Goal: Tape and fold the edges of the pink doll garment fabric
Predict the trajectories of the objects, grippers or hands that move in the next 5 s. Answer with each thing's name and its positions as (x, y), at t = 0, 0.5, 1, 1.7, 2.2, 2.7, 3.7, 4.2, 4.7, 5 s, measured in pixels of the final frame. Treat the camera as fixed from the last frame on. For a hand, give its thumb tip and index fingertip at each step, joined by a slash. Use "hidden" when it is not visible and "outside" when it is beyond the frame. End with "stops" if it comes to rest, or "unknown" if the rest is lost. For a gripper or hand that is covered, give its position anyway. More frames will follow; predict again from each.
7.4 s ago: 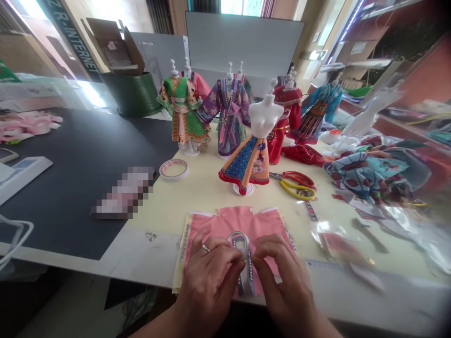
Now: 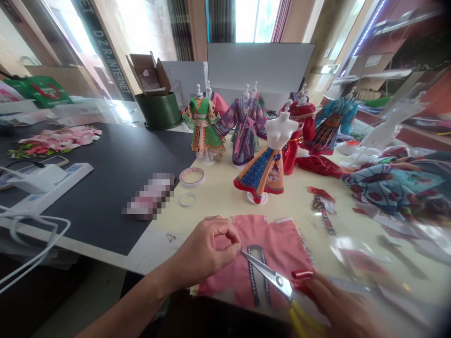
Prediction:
scissors with yellow and red handles: hidden hidden (351, 216) (306, 192) (305, 197) stops
short piece of white tape: (239, 247) (239, 238) (222, 237) (226, 241) (229, 241) (234, 244) (235, 216) stops
left hand: (239, 245)/(240, 250) (238, 237)/(238, 246) (222, 233)/(218, 241) (226, 236)/(223, 247) (226, 238)/(230, 245) (231, 245)/(237, 249) (234, 246)/(240, 231) (240, 256)/(238, 229) (244, 262)/(239, 232) (244, 262)/(239, 232)

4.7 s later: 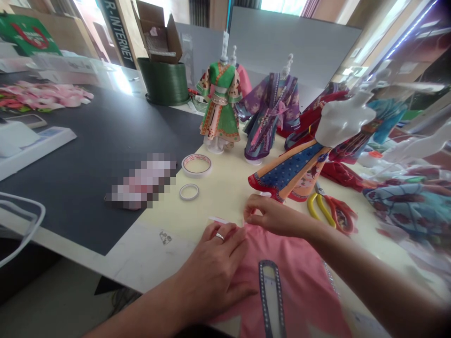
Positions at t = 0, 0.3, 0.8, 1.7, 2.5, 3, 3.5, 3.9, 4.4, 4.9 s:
left hand: (259, 287)/(252, 243) (259, 286)/(252, 243) (257, 287)/(252, 244) (258, 287)/(254, 239) (258, 286)/(254, 239) (259, 290)/(253, 237) stops

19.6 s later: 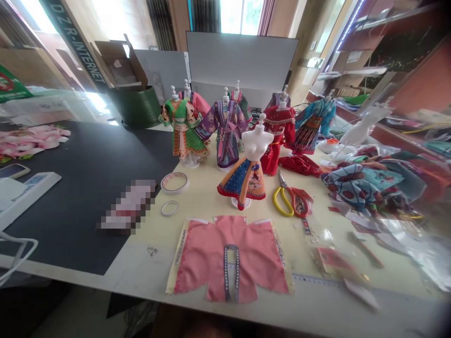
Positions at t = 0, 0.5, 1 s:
left hand: outside (211, 281)/(223, 264) (219, 297)/(227, 263)

